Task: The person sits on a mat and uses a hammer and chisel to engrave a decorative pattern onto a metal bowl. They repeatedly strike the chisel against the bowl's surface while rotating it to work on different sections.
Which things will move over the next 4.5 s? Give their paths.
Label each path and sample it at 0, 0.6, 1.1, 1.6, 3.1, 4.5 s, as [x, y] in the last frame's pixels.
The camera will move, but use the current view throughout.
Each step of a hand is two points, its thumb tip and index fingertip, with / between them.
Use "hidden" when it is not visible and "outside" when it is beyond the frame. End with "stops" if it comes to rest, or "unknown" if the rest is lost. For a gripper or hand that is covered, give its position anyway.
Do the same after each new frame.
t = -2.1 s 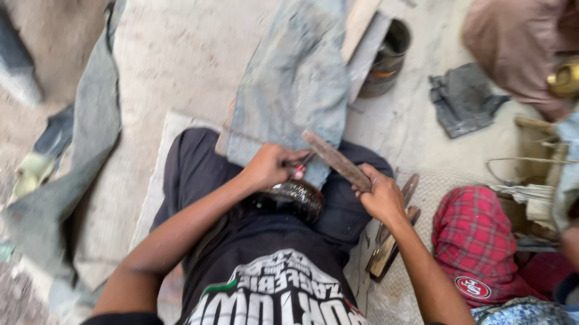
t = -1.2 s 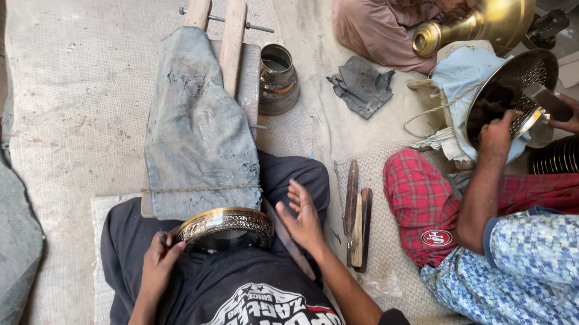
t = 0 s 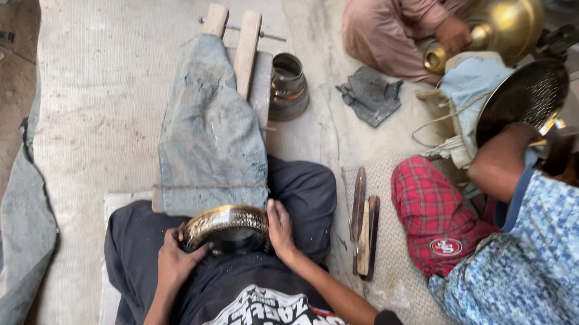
engraved brass bowl: [227, 230] [229, 233] [230, 233] [233, 238] [233, 233] [243, 230]
flat wooden mallet stick: [293, 244] [293, 244] [293, 244] [293, 244] [293, 244] [353, 195]
small metal chisel with red band: [179, 235] [175, 247] [175, 249] hidden hidden [233, 198]
left hand: [210, 242]/[181, 236] [207, 246]/[177, 248] [204, 254]/[178, 252] [203, 263]/[179, 258] [211, 238]/[180, 237] [239, 206]/[236, 184]
right hand: [272, 195]/[267, 198] [282, 190]/[280, 214] [267, 191]/[261, 214] [277, 200]/[276, 226] [297, 213]/[295, 206] [332, 207]/[334, 189]

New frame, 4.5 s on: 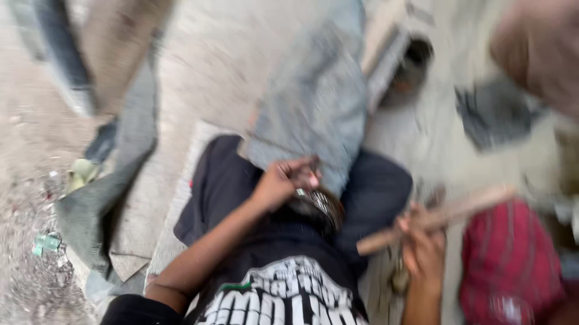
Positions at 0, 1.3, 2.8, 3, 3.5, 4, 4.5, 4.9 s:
flat wooden mallet stick: [434, 219] [380, 200] [393, 179] [386, 181] [385, 181] [375, 183] [395, 170] [392, 168]
small metal chisel with red band: [310, 172] [346, 189] [337, 183] [338, 183] [333, 180] [331, 178] stops
left hand: [314, 181]/[318, 159] [341, 199]/[355, 183] [333, 193]/[343, 176] [332, 193]/[341, 181] [329, 191]/[335, 180] [326, 188]/[330, 180] [323, 187]/[334, 174] [325, 186]/[333, 174]
right hand: [403, 221]/[413, 203] [378, 227]/[386, 209] [381, 218]/[383, 199] [382, 220]/[383, 199] [381, 217]/[381, 196] [384, 215]/[382, 201] [380, 211]/[384, 193] [379, 208]/[381, 189]

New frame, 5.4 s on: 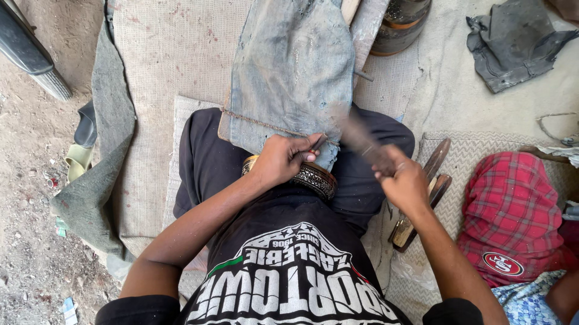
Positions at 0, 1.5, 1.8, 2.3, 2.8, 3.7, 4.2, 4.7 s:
flat wooden mallet stick: [366, 144] [353, 147] [370, 129] [360, 137] [354, 140] [363, 168] [354, 116] [377, 100]
small metal chisel with red band: [317, 144] [306, 141] [306, 142] [302, 139] [301, 139] [278, 139] [285, 144] [287, 142]
left hand: [313, 157]/[317, 145] [304, 154]/[309, 140] [303, 153]/[310, 138] [300, 154]/[304, 145] [298, 152]/[305, 140] [280, 152]/[282, 129] [285, 155]/[290, 135] [287, 153]/[291, 142]
right hand: [374, 171]/[374, 150] [368, 168]/[371, 145] [373, 167]/[371, 143] [373, 169]/[371, 144] [372, 167]/[371, 142] [344, 190]/[353, 176] [351, 152]/[353, 131] [354, 142]/[359, 118]

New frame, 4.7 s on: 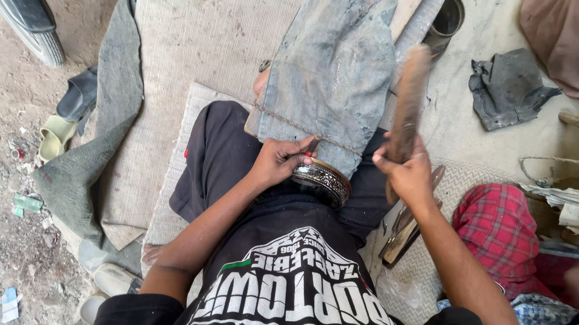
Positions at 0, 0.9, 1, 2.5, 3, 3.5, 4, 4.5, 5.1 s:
flat wooden mallet stick: [405, 122] [357, 145] [376, 133] [368, 172] [399, 137] [364, 162] [373, 155] [375, 167] [376, 176]
small metal chisel with red band: [311, 148] [311, 147] [311, 147] [325, 163] [322, 152] [320, 154] [320, 153] [329, 157] [329, 161]
left hand: [309, 158]/[315, 148] [309, 158]/[315, 142] [309, 159]/[315, 142] [317, 171]/[328, 163] [318, 164]/[325, 152] [317, 165]/[325, 156] [316, 164]/[324, 157] [322, 169]/[331, 159] [324, 173]/[336, 162]
right hand: [376, 158]/[384, 136] [381, 168]/[376, 148] [381, 168]/[377, 149] [381, 196]/[386, 179] [385, 176]/[388, 157] [383, 181]/[385, 166] [382, 185]/[381, 169] [392, 196]/[393, 173] [386, 200]/[391, 178]

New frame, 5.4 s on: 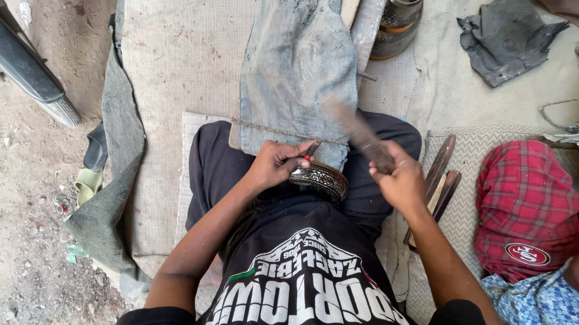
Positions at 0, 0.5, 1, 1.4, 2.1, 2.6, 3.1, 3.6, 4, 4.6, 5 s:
flat wooden mallet stick: [366, 142] [370, 143] [354, 156] [375, 154] [363, 155] [379, 145] [362, 166] [377, 158] [376, 162] [405, 159] [398, 155]
small metal chisel with red band: [310, 151] [309, 151] [310, 151] [316, 154] [317, 153] [315, 153] [314, 155] [315, 154] [323, 157] stops
left hand: [308, 163]/[313, 154] [307, 163]/[313, 154] [306, 163]/[313, 156] [313, 167]/[320, 156] [314, 166]/[319, 156] [313, 165]/[318, 157] [312, 165]/[318, 157] [313, 166]/[321, 154] [316, 171]/[328, 155] [319, 171]/[332, 153] [319, 169]/[327, 158]
right hand: [376, 172]/[371, 151] [372, 176]/[371, 157] [372, 181]/[374, 163] [382, 185]/[386, 159] [376, 178]/[380, 155] [382, 181]/[382, 160] [380, 185]/[383, 165] [378, 194]/[382, 172] [377, 194]/[388, 171] [379, 189]/[390, 169] [377, 191]/[382, 174]

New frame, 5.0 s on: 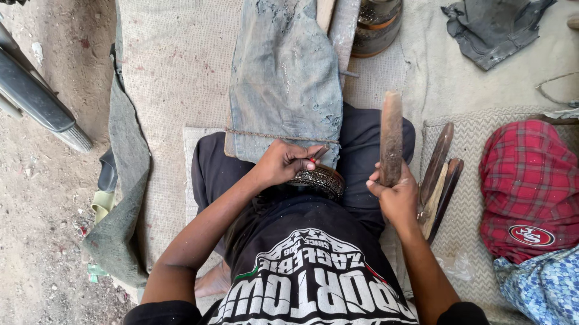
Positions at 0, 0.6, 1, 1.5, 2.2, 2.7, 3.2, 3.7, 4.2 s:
engraved brass bowl: [301, 184] [301, 184] [301, 184] [301, 184] [289, 186] [295, 190] [306, 185] [307, 182] [293, 178]
flat wooden mallet stick: [391, 146] [367, 156] [359, 162] [377, 171] [356, 217] [356, 217] [356, 217] [356, 217] hidden
small metal chisel with red band: [318, 154] [315, 154] [313, 152] [244, 153] [244, 171] [246, 174] [250, 185] [254, 195] [234, 177]
left hand: [314, 166]/[320, 155] [311, 165]/[321, 150] [310, 163]/[315, 155] [248, 158]/[250, 145] [268, 178]/[243, 173] [270, 183]/[250, 177] [289, 199]/[264, 174] [274, 186]/[263, 187] [259, 170]/[240, 176]
right hand: [374, 183]/[377, 166] [373, 190]/[373, 171] [371, 190]/[375, 169] [364, 191]/[383, 175] [347, 137]/[326, 155] [358, 156]/[334, 160] [367, 161]/[346, 170] [372, 147]/[340, 153] [355, 165]/[333, 153]

